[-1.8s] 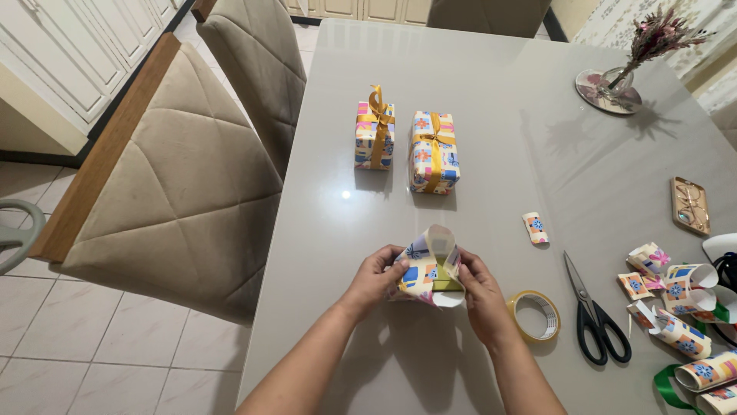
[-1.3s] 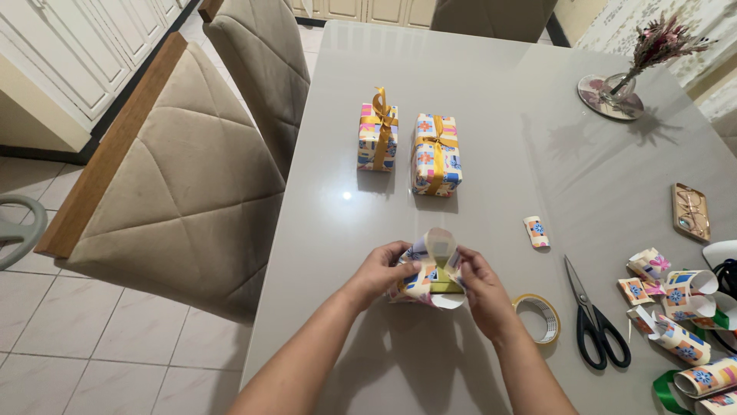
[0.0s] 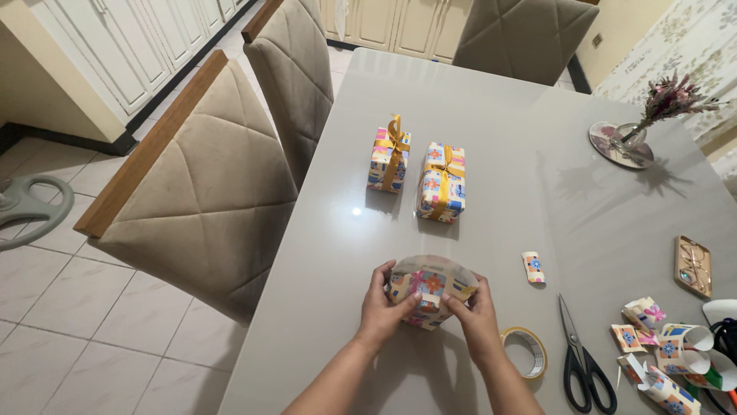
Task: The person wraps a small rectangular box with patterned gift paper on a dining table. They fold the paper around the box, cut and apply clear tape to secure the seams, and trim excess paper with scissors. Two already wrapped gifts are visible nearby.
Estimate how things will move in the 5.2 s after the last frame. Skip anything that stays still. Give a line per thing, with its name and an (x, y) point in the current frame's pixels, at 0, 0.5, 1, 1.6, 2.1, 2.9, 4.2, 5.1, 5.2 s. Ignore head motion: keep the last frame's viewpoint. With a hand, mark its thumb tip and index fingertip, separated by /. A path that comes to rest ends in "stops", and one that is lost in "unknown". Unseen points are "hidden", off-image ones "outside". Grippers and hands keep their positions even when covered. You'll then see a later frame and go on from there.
small box in patterned gift paper: (430, 295) (431, 296) (428, 292) (437, 291) (447, 288) (445, 296) (442, 290) (447, 298) (446, 298)
black-handled scissors: (578, 352) (578, 352) (578, 352) (578, 352) (578, 352) (602, 314) (540, 292) (543, 327) (538, 323)
left hand: (419, 295)/(395, 262) (415, 291)/(401, 271) (415, 293)/(404, 276) (416, 292)/(397, 261) (433, 301)/(448, 273) (452, 311)/(447, 307) (465, 305)/(461, 306) stops
right hand: (445, 295)/(460, 272) (443, 294)/(455, 281) (415, 327)/(426, 299) (416, 328)/(422, 285) (569, 372)/(602, 368) (640, 343)/(643, 296) (568, 279)/(563, 276) (569, 353)/(573, 315) (564, 350)/(568, 314)

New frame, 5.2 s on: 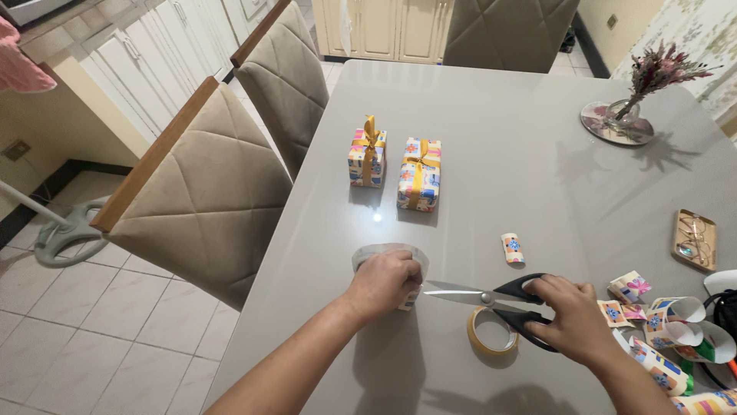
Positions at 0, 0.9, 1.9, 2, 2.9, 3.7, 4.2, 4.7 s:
small box in patterned gift paper: (397, 277) (397, 275) (391, 291) (389, 291) (389, 284) stops
black-handled scissors: (495, 300) (469, 295) (451, 294) (453, 293) (455, 291) (450, 290) (444, 294) (437, 296)
left hand: (413, 286)/(412, 283) (413, 283)/(413, 281) (414, 286)/(418, 281) (409, 282)/(414, 271) (390, 284)/(388, 283) (384, 284)/(404, 266) (390, 277)/(407, 264) (388, 280)/(405, 263)
right hand: (524, 325)/(527, 290) (496, 312)/(497, 286) (480, 308)/(477, 286) (478, 311)/(480, 288) (471, 321)/(477, 283) (478, 310)/(481, 288) (458, 323)/(475, 297) (453, 321)/(462, 304)

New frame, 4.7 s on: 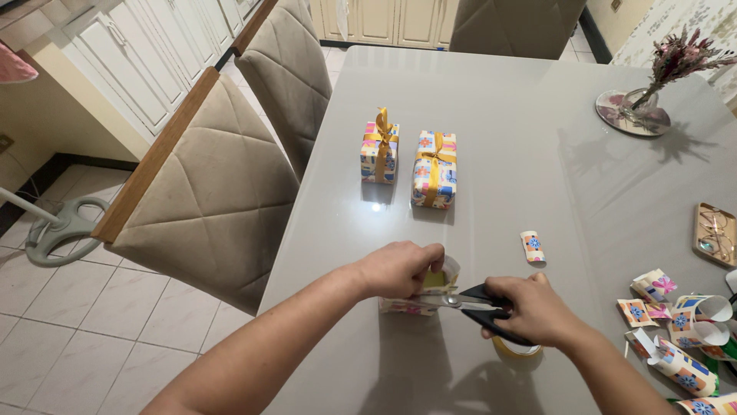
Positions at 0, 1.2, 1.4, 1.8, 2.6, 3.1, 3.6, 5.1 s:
small box in patterned gift paper: (418, 288) (417, 289) (417, 288) (417, 290) (414, 286) (414, 286) (410, 288) (443, 286)
black-handled scissors: (464, 301) (463, 300) (459, 301) (457, 303) (555, 301) (706, 354) hidden (515, 251)
left hand: (414, 286)/(431, 268) (408, 290)/(411, 288) (414, 287)/(411, 285) (415, 291)/(413, 287) (476, 346)/(498, 349) (423, 324)/(402, 250) (401, 309)/(396, 268) (398, 287)/(399, 293)
right hand: (482, 327)/(490, 309) (478, 329)/(497, 310) (479, 327)/(487, 309) (478, 326)/(488, 315) (524, 341)/(531, 331) (669, 379)/(705, 396) unknown

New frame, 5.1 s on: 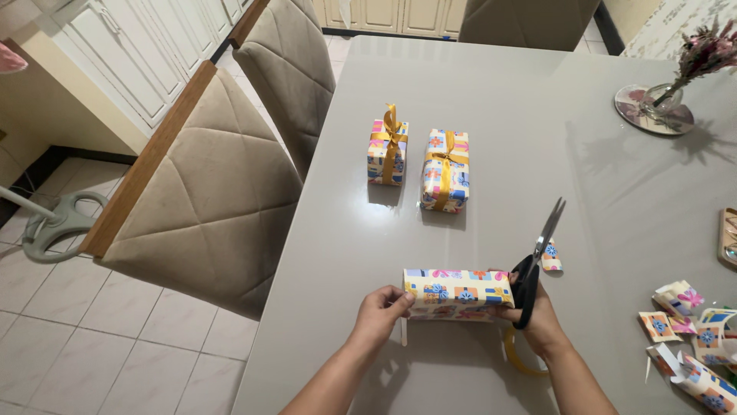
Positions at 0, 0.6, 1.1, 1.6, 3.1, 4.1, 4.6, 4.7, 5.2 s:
small box in patterned gift paper: (457, 294) (459, 301) (462, 298) (461, 302) (452, 298) (469, 301) (456, 310) stops
black-handled scissors: (536, 259) (454, 386) (429, 374) (434, 364) (456, 377) (534, 318) (542, 348) (545, 339) outside
left hand: (410, 294)/(411, 300) (410, 304)/(408, 310) (411, 307)/(407, 312) (415, 316)/(411, 318) (408, 303)/(412, 308) (423, 302)/(426, 284) (408, 346)/(422, 325) (407, 349)/(420, 326) (409, 333)/(403, 318)
right hand: (489, 313)/(509, 283) outside/(472, 392) outside/(418, 411) (454, 411)/(426, 409) (474, 384)/(465, 411) (484, 317)/(488, 310) (484, 347)/(499, 352) (497, 352)/(508, 361) outside

